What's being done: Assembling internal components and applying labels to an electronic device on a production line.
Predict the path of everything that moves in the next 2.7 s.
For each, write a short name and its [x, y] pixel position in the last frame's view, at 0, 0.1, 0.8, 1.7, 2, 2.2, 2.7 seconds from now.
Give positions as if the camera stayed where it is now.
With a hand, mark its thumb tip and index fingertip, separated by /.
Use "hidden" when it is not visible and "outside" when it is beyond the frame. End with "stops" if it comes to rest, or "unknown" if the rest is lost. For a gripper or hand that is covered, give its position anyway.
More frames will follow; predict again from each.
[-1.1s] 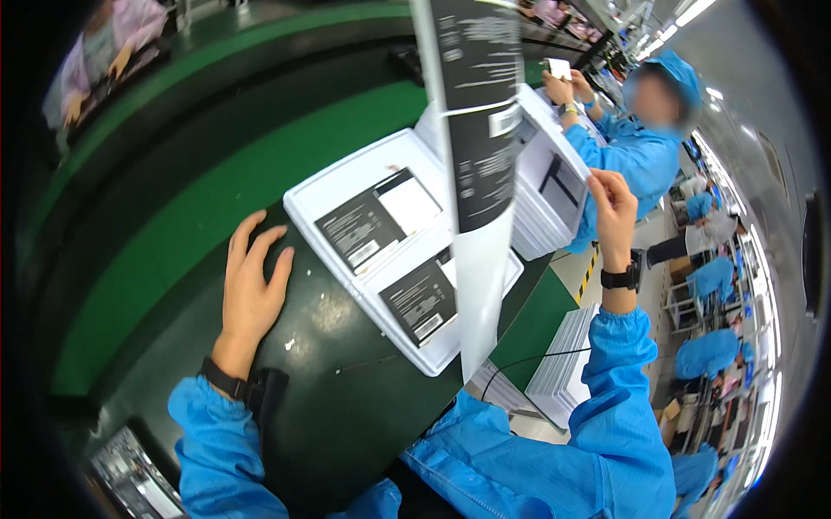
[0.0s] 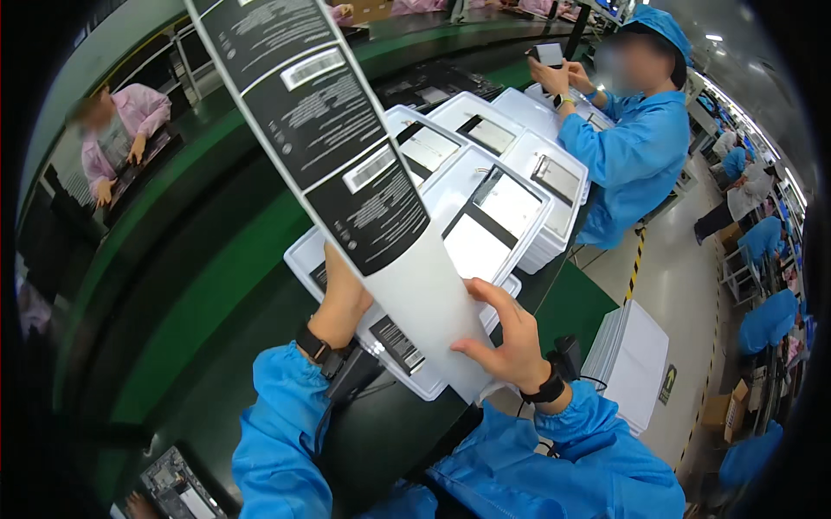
white backing strip with black labels: [383, 227] [398, 220] [616, 171] [483, 190] [457, 195] [461, 191] [501, 169]
white plastic tray with two silver batteries: [457, 195] [440, 199] [364, 266] [399, 276] [397, 278] [399, 281] [407, 277]
left hand: [366, 229]/[372, 211] [367, 218]/[361, 201] [287, 255]/[285, 234] [327, 282]/[326, 299] [334, 288]/[337, 303] [333, 287]/[335, 304] [350, 289]/[324, 302]
right hand: [455, 335]/[478, 279] [447, 335]/[471, 279] [646, 245]/[652, 216] [538, 273]/[533, 262] [503, 274]/[501, 273] [507, 275]/[503, 274] [525, 263]/[517, 266]

